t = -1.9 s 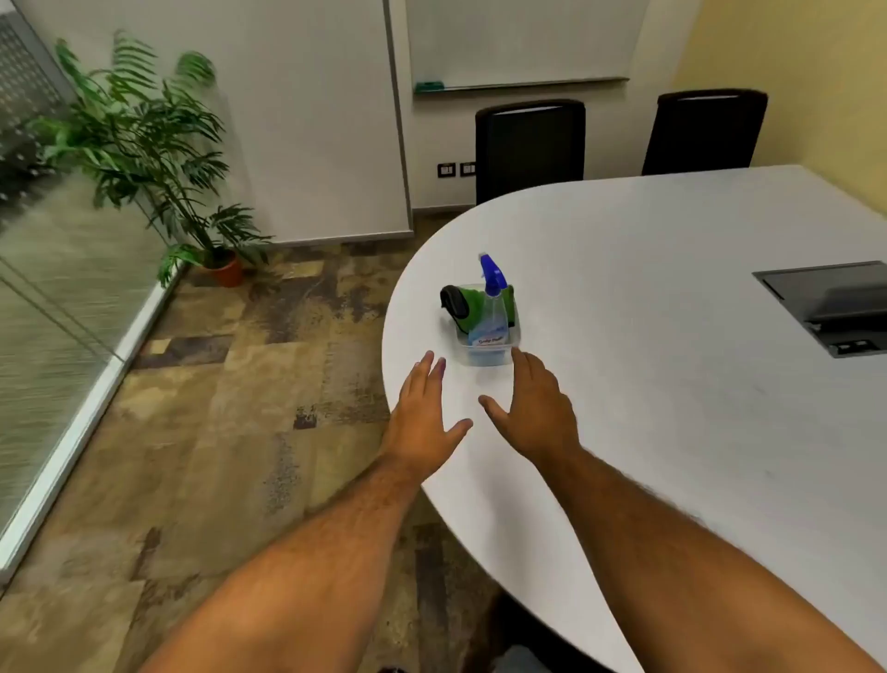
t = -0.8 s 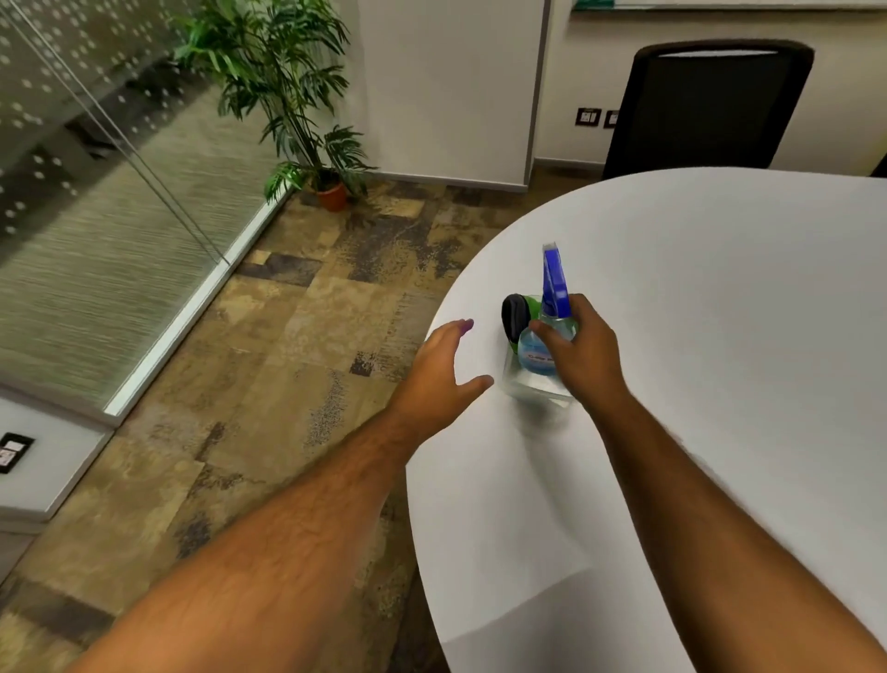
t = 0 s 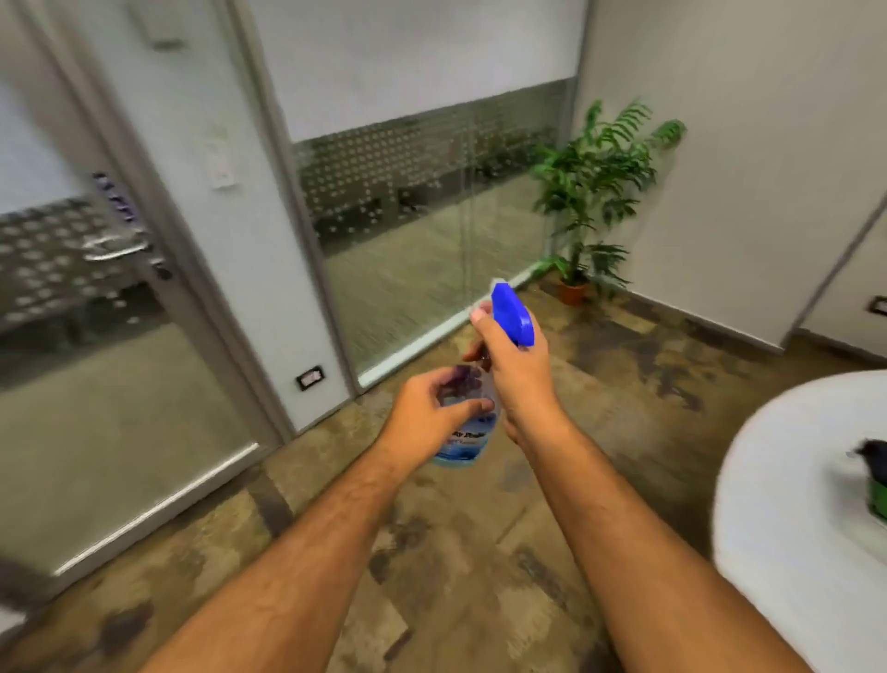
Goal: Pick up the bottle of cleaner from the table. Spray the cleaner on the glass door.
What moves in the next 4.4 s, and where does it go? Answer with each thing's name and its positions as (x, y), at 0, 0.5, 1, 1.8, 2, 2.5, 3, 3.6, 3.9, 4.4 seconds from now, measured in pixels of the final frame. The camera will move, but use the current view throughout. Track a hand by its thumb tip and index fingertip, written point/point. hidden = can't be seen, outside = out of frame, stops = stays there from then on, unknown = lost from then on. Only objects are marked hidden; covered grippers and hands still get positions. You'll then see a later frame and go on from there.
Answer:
spray bottle with blue trigger head: (480, 389) (44, 411) outside outside outside outside outside outside outside outside
left hand: (473, 408)/(465, 380) (56, 390)/(48, 378) outside outside outside outside outside outside outside outside
right hand: (456, 315)/(461, 322) outside/(11, 329) outside outside outside outside outside outside outside outside

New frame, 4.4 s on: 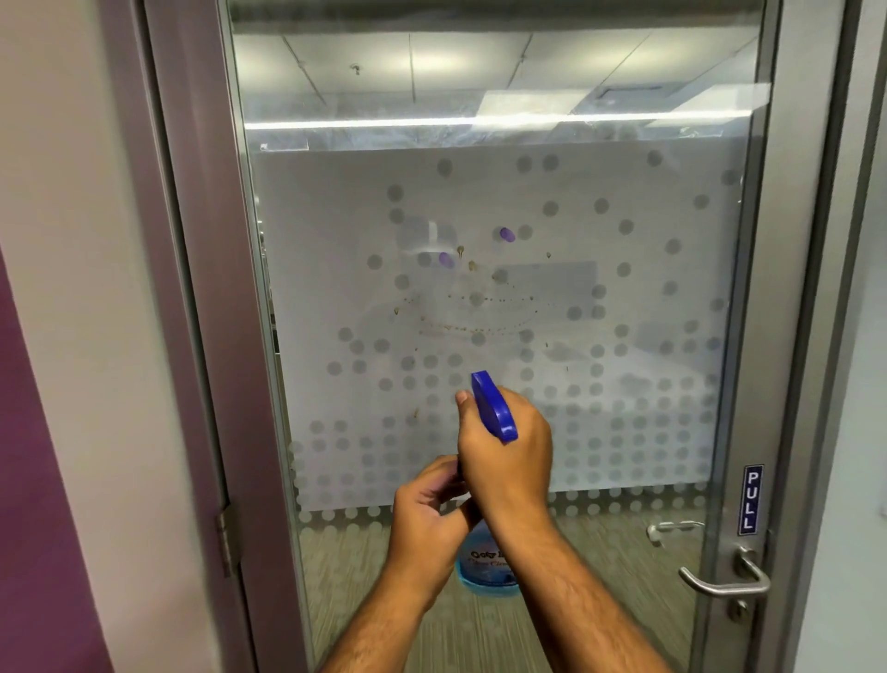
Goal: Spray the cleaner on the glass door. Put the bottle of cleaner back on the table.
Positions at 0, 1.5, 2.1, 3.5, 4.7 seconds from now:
spray bottle with blue trigger head: (488, 506) outside outside hidden hidden
left hand: (494, 489)/(493, 458) outside/(666, 650) unknown
right hand: (468, 392)/(476, 426) (612, 601)/(637, 600) unknown

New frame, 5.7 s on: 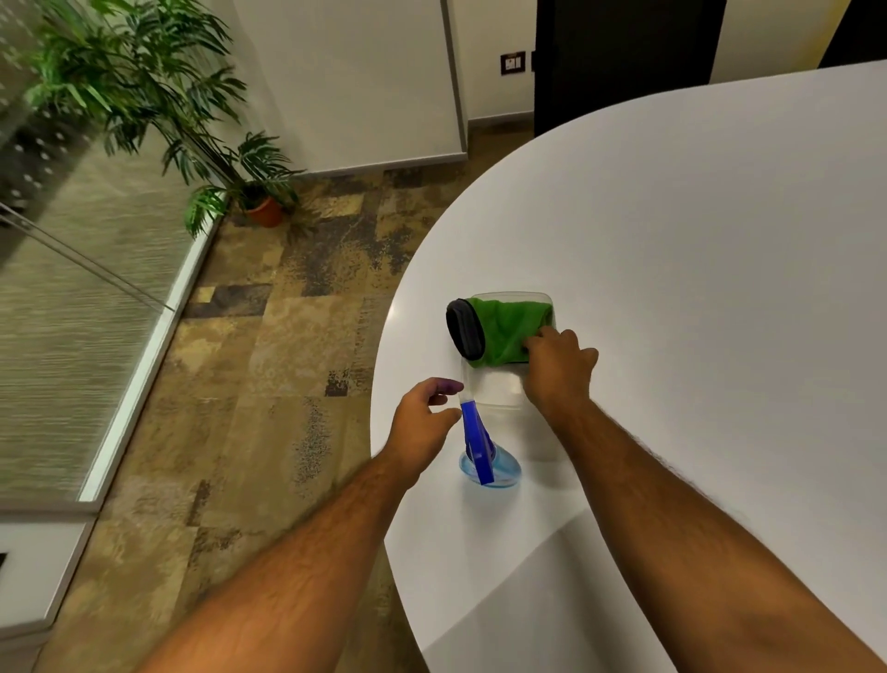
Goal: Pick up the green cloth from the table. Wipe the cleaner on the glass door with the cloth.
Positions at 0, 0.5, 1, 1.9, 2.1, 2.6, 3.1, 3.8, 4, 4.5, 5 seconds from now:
green cloth with black trim: (502, 332) (500, 333) (445, 277) outside outside hidden hidden hidden hidden hidden hidden
left hand: (459, 412)/(459, 388) (437, 390)/(436, 369) (370, 374)/(351, 341) outside outside unknown
right hand: (539, 371)/(528, 357) (552, 301)/(530, 295) (440, 201)/(433, 200) outside outside unknown

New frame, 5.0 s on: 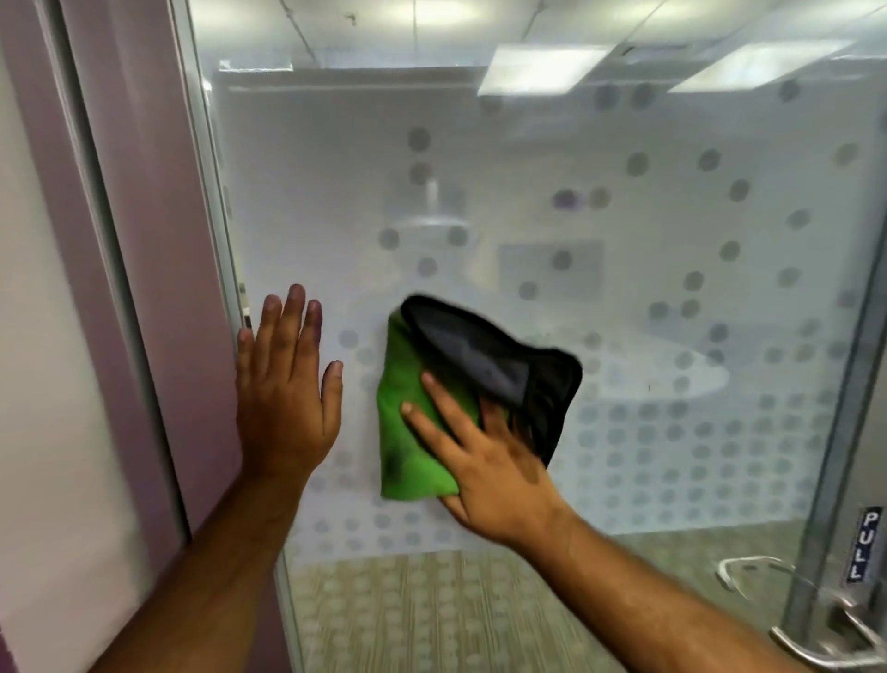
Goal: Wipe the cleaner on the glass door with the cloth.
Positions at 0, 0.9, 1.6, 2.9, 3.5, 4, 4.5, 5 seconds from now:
green cloth with black trim: (464, 395) (501, 220) (727, 335) (625, 402) (488, 528) (623, 594) (590, 662) outside
left hand: (328, 357)/(301, 302) (349, 397)/(331, 342) (384, 422)/(352, 366) (374, 440)/(338, 387) (382, 488)/(373, 428) (436, 532)/(416, 454) (450, 576)/(456, 567) outside
right hand: (435, 477)/(415, 401) (405, 310)/(433, 226) (646, 389)/(678, 306) (515, 429)/(570, 355) (485, 582)/(453, 559) (556, 644)/(595, 559) (617, 577)/(556, 593) outside

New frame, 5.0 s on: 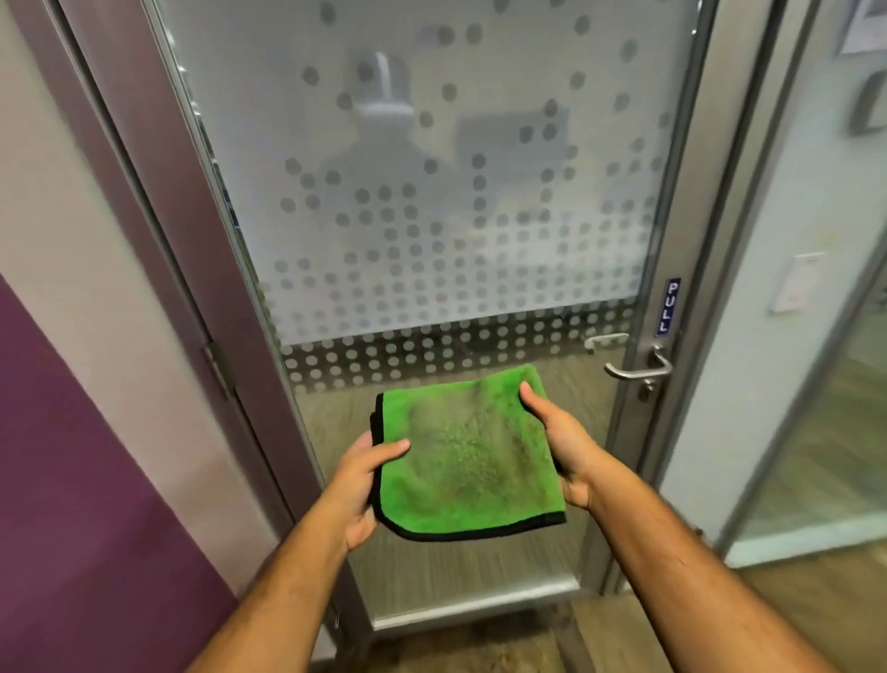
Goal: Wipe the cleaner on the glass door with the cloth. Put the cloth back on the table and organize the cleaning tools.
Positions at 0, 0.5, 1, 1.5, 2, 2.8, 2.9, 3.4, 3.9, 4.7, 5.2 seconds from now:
green cloth with black trim: (466, 455) (517, 548) outside hidden hidden hidden hidden hidden hidden hidden hidden
left hand: (417, 453)/(420, 431) (461, 544)/(461, 493) outside outside unknown
right hand: (513, 391)/(481, 413) (597, 592)/(578, 540) outside unknown

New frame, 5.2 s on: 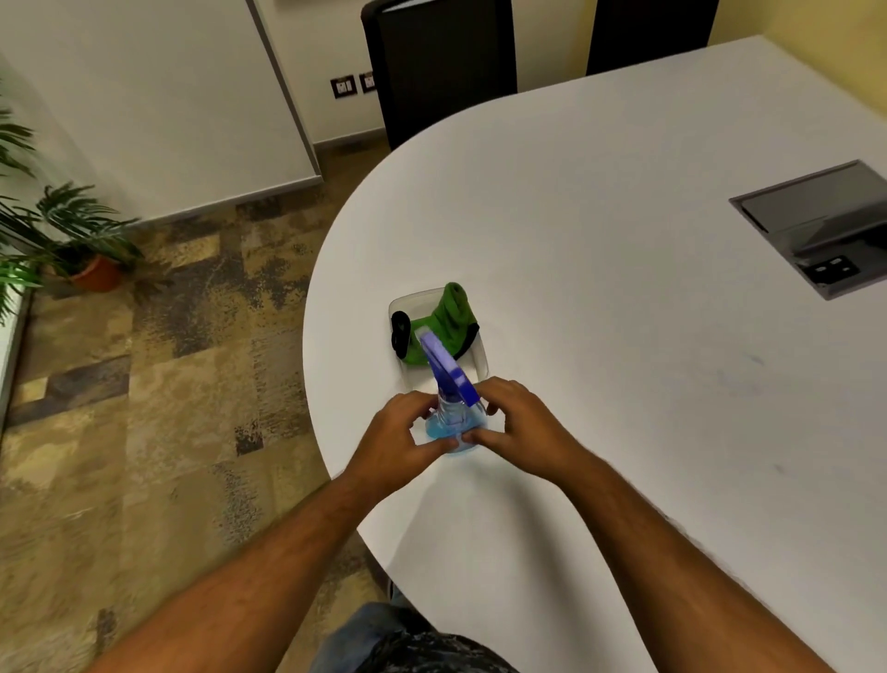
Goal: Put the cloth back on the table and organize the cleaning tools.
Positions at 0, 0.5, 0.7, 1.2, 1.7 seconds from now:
spray bottle with blue trigger head: (453, 409) (449, 351) (445, 353) (452, 362) (451, 361)
left hand: (456, 438)/(445, 402) (452, 379)/(436, 344) (453, 379)/(437, 348) (451, 384)/(440, 355) (452, 397)/(423, 354)
right hand: (464, 430)/(461, 396) (456, 371)/(458, 334) (452, 371)/(456, 340) (461, 370)/(462, 354) (460, 390)/(479, 354)

